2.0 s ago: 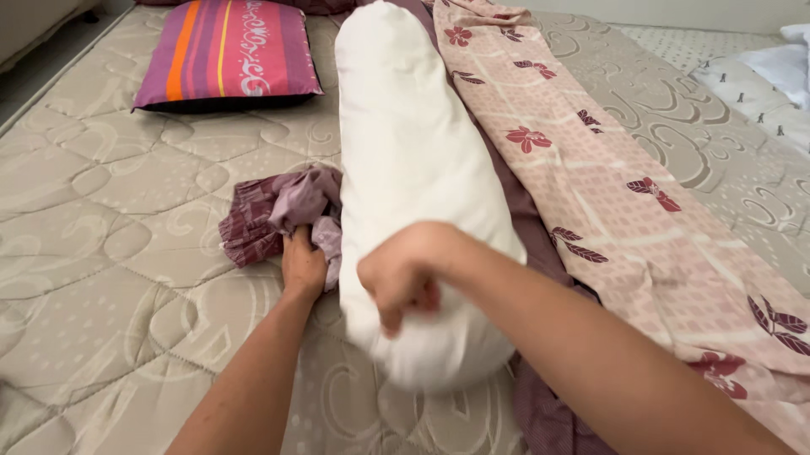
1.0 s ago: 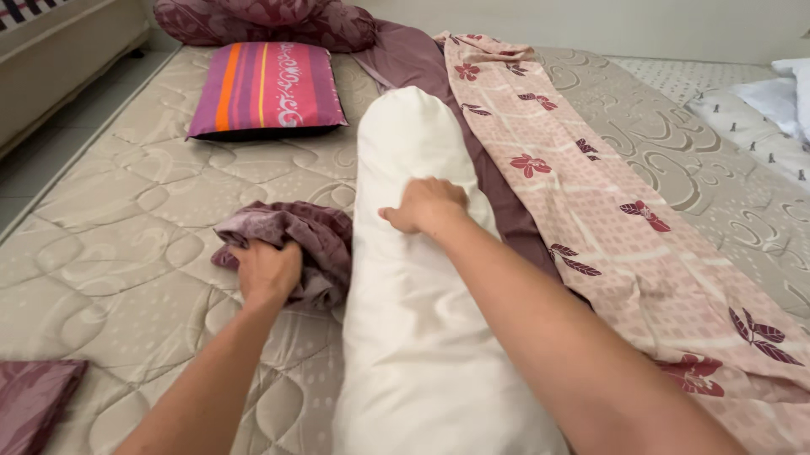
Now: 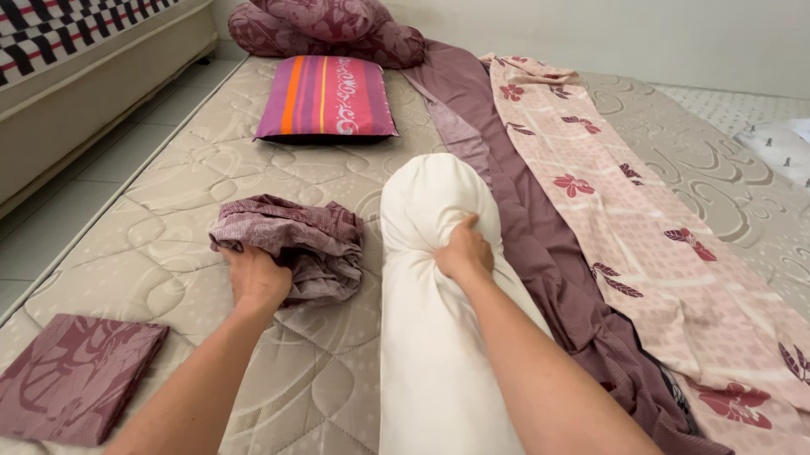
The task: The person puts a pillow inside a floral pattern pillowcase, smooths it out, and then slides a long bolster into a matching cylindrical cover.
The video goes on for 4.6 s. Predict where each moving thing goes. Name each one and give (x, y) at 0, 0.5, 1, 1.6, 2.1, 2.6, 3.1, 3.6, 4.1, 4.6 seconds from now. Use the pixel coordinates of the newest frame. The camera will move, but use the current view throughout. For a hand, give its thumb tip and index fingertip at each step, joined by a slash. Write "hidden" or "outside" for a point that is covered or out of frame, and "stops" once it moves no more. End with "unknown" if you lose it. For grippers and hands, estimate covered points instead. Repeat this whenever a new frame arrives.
long white bolster: (440, 322) (404, 339) (405, 331) (402, 329) (286, 380) (289, 386) (291, 372) (293, 372) (285, 374) (284, 378)
purple floral bolster cover: (294, 243) (265, 271) (252, 277) (262, 277) (323, 236) (263, 239) (269, 233) (258, 235) (268, 243) (281, 243)
left hand: (277, 270)/(244, 237) (248, 283)/(226, 254) (232, 292)/(202, 270) (217, 269)/(218, 249) (229, 277)/(232, 260) (192, 285)/(190, 271) (189, 274)/(190, 252) (202, 262)/(182, 256) (200, 264)/(194, 241) (224, 249)/(220, 243)
right hand: (434, 251)/(476, 212) (404, 297)/(405, 240) (350, 241)/(389, 180) (380, 231)/(390, 163) (234, 319)/(207, 238) (250, 328)/(226, 265) (256, 316)/(249, 265) (246, 328)/(244, 279) (240, 339)/(218, 307) (232, 349)/(200, 328)

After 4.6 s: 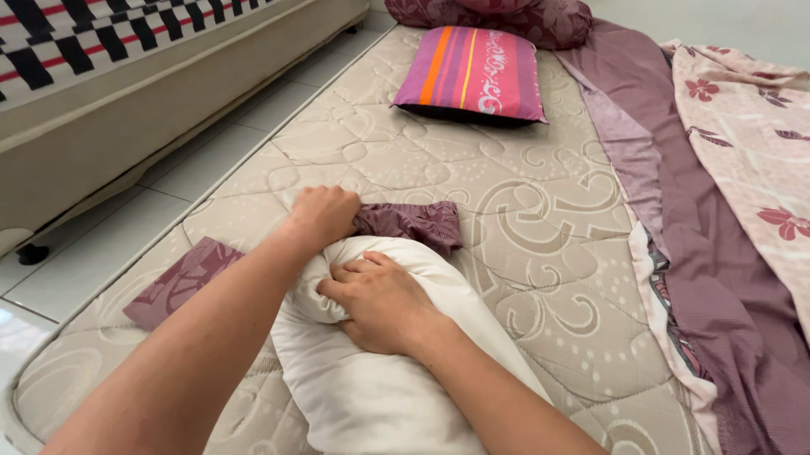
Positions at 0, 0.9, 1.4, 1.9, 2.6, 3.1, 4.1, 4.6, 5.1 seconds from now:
long white bolster: (392, 367) (398, 374) (401, 366) (411, 364) (409, 370) (424, 344) (404, 354) (410, 350) (415, 363)
purple floral bolster cover: (402, 222) (394, 227) (371, 225) (364, 218) (361, 234) (353, 232) (397, 223) (371, 225) (384, 230)
left hand: (350, 217)/(347, 211) (326, 241)/(338, 220) (303, 259)/(294, 243) (331, 271)/(310, 236) (355, 274)/(337, 278) (347, 285)/(324, 246) (380, 243)/(376, 237) (391, 267)/(395, 223) (387, 271)/(375, 228)
right hand: (348, 322)/(323, 293) (358, 293)/(358, 265) (376, 271)/(381, 260) (374, 265)/(383, 239) (361, 298)/(361, 270) (412, 259)/(408, 238) (403, 281)/(395, 275) (411, 258)/(408, 260) (416, 239)/(422, 218)

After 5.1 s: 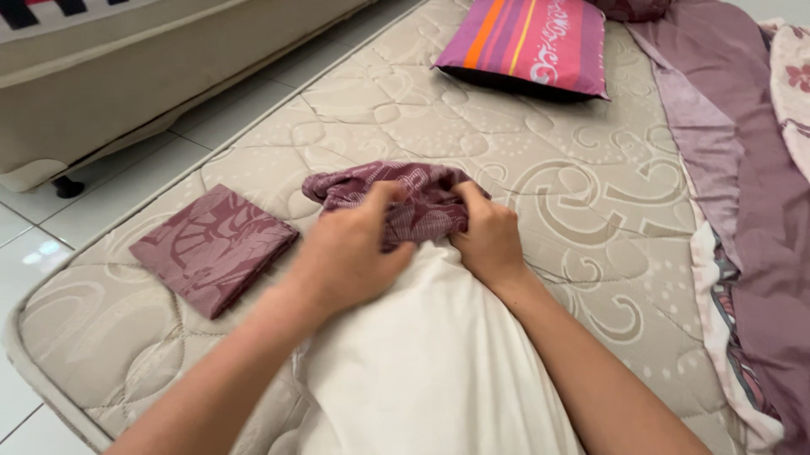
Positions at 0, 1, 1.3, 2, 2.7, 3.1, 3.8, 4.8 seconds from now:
long white bolster: (424, 354) (409, 332) (441, 289) (453, 301) (460, 312) (467, 316) (475, 319) (456, 325)
purple floral bolster cover: (408, 202) (398, 198) (439, 97) (461, 161) (471, 189) (464, 205) (474, 209) (474, 202)
left hand: (404, 247)/(397, 198) (342, 268)/(335, 235) (401, 201)/(398, 179) (419, 229)/(406, 212) (391, 264)/(411, 203) (404, 272)/(411, 253) (415, 249)/(434, 217) (391, 263)/(400, 214)
right hand: (443, 217)/(453, 194) (459, 247)/(461, 212) (515, 160)/(530, 164) (512, 206)/(501, 191) (547, 286)/(532, 215) (518, 261)/(517, 240) (503, 281)/(499, 259) (557, 284)/(546, 244)

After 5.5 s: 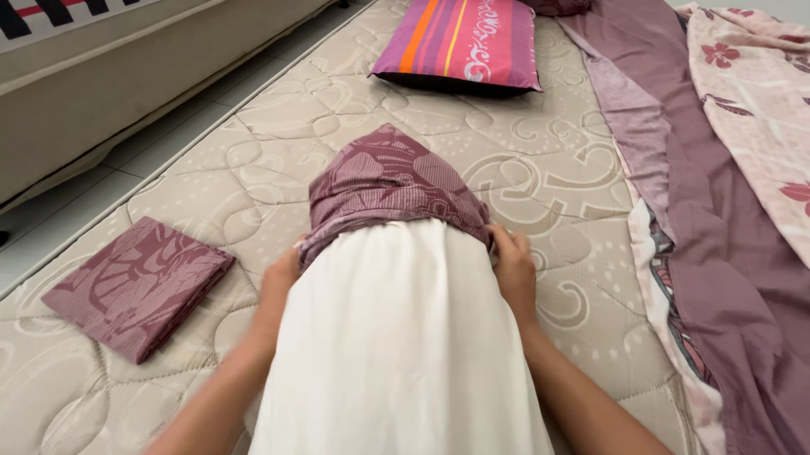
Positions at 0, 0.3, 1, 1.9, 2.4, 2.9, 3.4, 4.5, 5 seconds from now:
long white bolster: (399, 322) (395, 324) (354, 325) (337, 362) (331, 369) (305, 392) (277, 360) (244, 404) (240, 428)
purple floral bolster cover: (392, 187) (384, 170) (391, 184) (365, 199) (360, 194) (327, 224) (274, 205) (244, 225) (247, 231)
left hand: (329, 262)/(323, 238) (312, 274)/(282, 252) (279, 247)/(297, 239) (283, 235)/(276, 185) (294, 252)/(303, 224) (256, 322)/(257, 292) (255, 304)/(191, 189) (254, 321)/(273, 275) (269, 319)/(269, 314)
right hand: (479, 251)/(482, 230) (444, 245)/(447, 212) (314, 203)/(319, 156) (365, 262)/(359, 242) (361, 248)/(353, 222) (349, 304)/(339, 284) (342, 235)/(345, 217) (325, 291)/(318, 283) (301, 327)/(306, 310)

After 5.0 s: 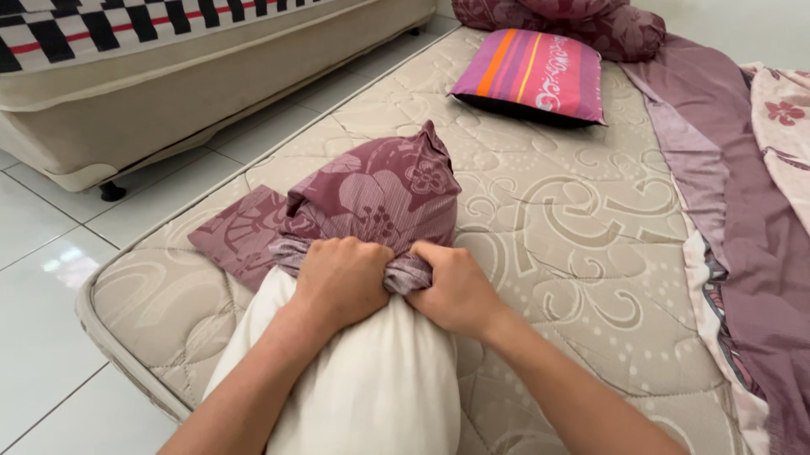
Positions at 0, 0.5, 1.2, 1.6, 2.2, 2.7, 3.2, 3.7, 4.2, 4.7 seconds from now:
long white bolster: (354, 354) (344, 339) (477, 266) (535, 275) (532, 271) (520, 281) (526, 287) (509, 274) (535, 280) (531, 301)
purple floral bolster cover: (377, 205) (385, 209) (526, 100) (523, 164) (529, 166) (524, 173) (540, 166) (534, 154) (549, 169) (537, 187)
left hand: (383, 275)/(381, 272) (286, 265)/(325, 225) (466, 176)/(439, 128) (490, 196)/(484, 173) (502, 222)/(490, 194) (475, 230)/(476, 210) (487, 220)/(480, 183) (467, 210)/(463, 200) (494, 239)/(473, 223) (477, 254)/(478, 244)
right hand: (408, 285)/(412, 272) (434, 294)/(434, 271) (562, 198)/(589, 170) (590, 191)/(596, 183) (577, 216)/(585, 199) (572, 228)/(578, 226) (594, 237)/(591, 221) (574, 245)/(575, 230) (589, 217)/(597, 208) (558, 262)/(563, 242)

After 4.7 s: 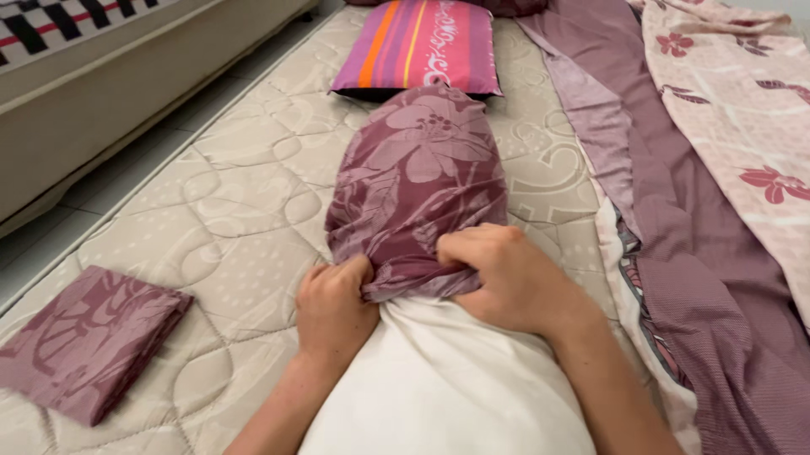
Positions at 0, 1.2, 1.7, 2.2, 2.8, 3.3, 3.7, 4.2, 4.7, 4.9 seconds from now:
long white bolster: (437, 335) (429, 285) (433, 278) (424, 273) (432, 261) (471, 287) (492, 291) (479, 322) (475, 321) (472, 314)
purple floral bolster cover: (418, 190) (416, 103) (419, 119) (414, 114) (419, 112) (460, 136) (462, 134) (470, 158) (480, 161) (486, 161)
left hand: (371, 281)/(368, 270) (363, 179)/(356, 171) (375, 206)/(372, 203) (372, 237)/(371, 219) (365, 207)/(362, 162) (433, 267)/(429, 226) (487, 269)/(458, 226) (451, 251)/(425, 220) (414, 234)/(422, 211) (418, 232)/(415, 223)
right hand: (454, 286)/(456, 260) (495, 169)/(508, 164) (500, 215)/(504, 212) (494, 220)/(490, 219) (521, 200)/(512, 196) (519, 248)/(528, 247) (509, 177)/(511, 158) (495, 263)/(485, 225) (531, 234)/(537, 222) (556, 228)/(568, 226)

